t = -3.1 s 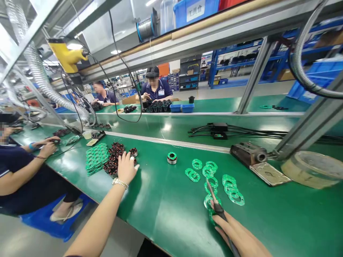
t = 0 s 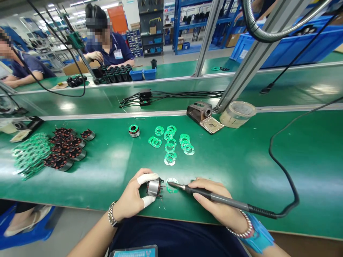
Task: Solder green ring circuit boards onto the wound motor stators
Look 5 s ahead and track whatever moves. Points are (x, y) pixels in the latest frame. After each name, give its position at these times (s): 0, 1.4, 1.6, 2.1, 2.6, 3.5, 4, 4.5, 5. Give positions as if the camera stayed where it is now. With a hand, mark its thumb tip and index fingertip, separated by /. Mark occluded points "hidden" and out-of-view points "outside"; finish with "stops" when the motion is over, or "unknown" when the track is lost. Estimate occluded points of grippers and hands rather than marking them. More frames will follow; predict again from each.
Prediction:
soldering iron: (206, 194) (205, 194) (209, 192) (261, 133) (202, 191) (187, 185) (177, 189) (177, 191) (173, 192)
green ring circuit board: (172, 186) (172, 186) (172, 186) (172, 186) (178, 186) (174, 177) (165, 189) stops
left hand: (153, 194)/(158, 177) (154, 194)/(159, 177) (153, 194)/(159, 177) (151, 195)/(158, 178) (161, 198)/(163, 176) (164, 197)/(162, 173) (165, 197)/(162, 173) (164, 196)/(162, 173) (162, 196)/(162, 174)
right hand: (193, 189)/(188, 189) (194, 190)/(189, 191) (197, 187)/(191, 188) (248, 122)/(245, 120) (186, 186)/(183, 183) (169, 183)/(171, 169) (159, 199)/(160, 181) (157, 199)/(160, 183) (160, 196)/(159, 185)

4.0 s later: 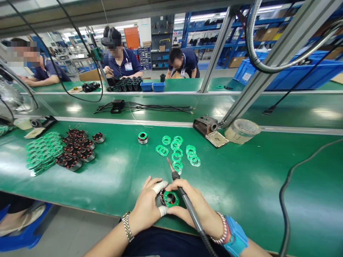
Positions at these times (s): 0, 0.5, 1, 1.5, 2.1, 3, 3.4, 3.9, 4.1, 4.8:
soldering iron: (186, 199) (186, 200) (182, 202) (183, 202) (186, 202) (200, 215) (196, 213) (183, 205) (187, 205) (179, 201)
left hand: (172, 207)/(169, 182) (170, 206)/(169, 182) (169, 206)/(169, 183) (164, 204)/(169, 182) (172, 205)/(171, 185) (171, 203)/(167, 186) (172, 203)/(169, 186) (159, 197)/(163, 195) (164, 196)/(167, 195) (170, 196)/(164, 195)
right hand: (167, 207)/(170, 189) (166, 207)/(169, 191) (168, 205)/(168, 193) (170, 199)/(171, 189) (171, 202)/(171, 188) (189, 206)/(187, 205) (187, 204)/(183, 202) (172, 205)/(171, 191) (176, 205)/(173, 193) (173, 195)/(166, 195)

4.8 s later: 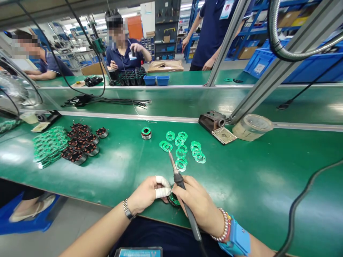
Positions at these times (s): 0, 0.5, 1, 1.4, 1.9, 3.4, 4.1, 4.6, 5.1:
soldering iron: (184, 198) (195, 199) (214, 211) (215, 213) (200, 200) (209, 212) (214, 216) (189, 204) (192, 203)
left hand: (175, 192)/(168, 191) (174, 188)/(167, 189) (174, 187)/(167, 189) (174, 187)/(167, 189) (173, 187)/(167, 188) (172, 195)/(167, 198) (171, 194)/(167, 197) (170, 191)/(166, 194) (162, 202)/(161, 204)
right hand: (178, 192)/(170, 192) (182, 192)/(179, 192) (203, 202)/(192, 200) (201, 201)/(190, 200) (186, 194)/(181, 190) (198, 206)/(190, 199) (200, 206)/(190, 208) (180, 201)/(174, 199) (180, 197)/(176, 187)

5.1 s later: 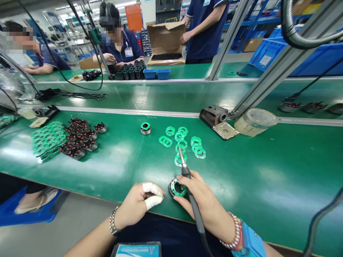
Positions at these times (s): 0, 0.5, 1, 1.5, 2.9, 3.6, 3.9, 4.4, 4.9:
soldering iron: (191, 198) (192, 198) (191, 198) (186, 196) (210, 210) (194, 196) (190, 195) stops
left hand: (162, 196)/(160, 198) (166, 181)/(163, 185) (173, 186)/(170, 188) (176, 190)/(170, 189) (169, 181)/(164, 186) (169, 180)/(164, 185) (166, 183)/(165, 180) (161, 188)/(165, 185) (165, 197)/(171, 185)
right hand: (179, 192)/(176, 182) (180, 191)/(176, 183) (178, 191)/(176, 181) (178, 188)/(168, 185) (199, 202)/(187, 199) (178, 195)/(179, 181) (176, 192)/(174, 181) stops

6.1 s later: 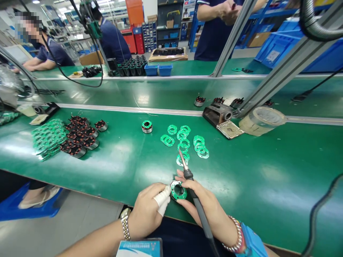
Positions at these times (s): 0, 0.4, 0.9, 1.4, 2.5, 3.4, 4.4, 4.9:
soldering iron: (196, 200) (197, 200) (196, 199) (191, 198) hidden (269, 130) (272, 131) (258, 144)
copper-wound motor stator: (178, 191) (175, 189) (178, 190) (174, 187) (150, 104) (122, 99) stops
green ring circuit board: (178, 190) (176, 187) (179, 189) (174, 186) (151, 101) (121, 96) stops
stator with green ring board: (147, 127) (147, 127) (147, 127) (147, 127) (152, 94) (121, 94) stops
bunch of wound stators: (228, 103) (228, 103) (228, 103) (228, 103) (228, 103) (199, 83) (201, 96) (161, 94)
left hand: (167, 197)/(175, 190) (163, 195)/(167, 184) (168, 189)/(171, 189) (170, 199)/(172, 183) (158, 99)/(157, 84) (178, 102)/(182, 95) (191, 102)/(198, 97) (156, 101)/(163, 98)

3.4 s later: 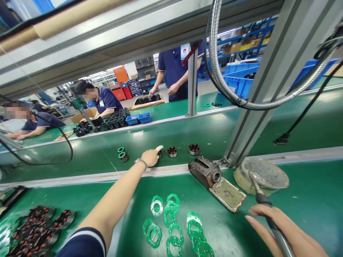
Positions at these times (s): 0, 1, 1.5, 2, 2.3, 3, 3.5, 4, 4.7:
soldering iron: (271, 223) (277, 228) outside outside outside outside hidden hidden hidden
bunch of wound stators: (166, 152) (177, 153) (134, 162) (64, 240) (61, 232) stops
left hand: (159, 157)/(162, 148) (172, 155)/(178, 147) (130, 169)/(139, 162) outside/(66, 240) outside outside outside outside outside

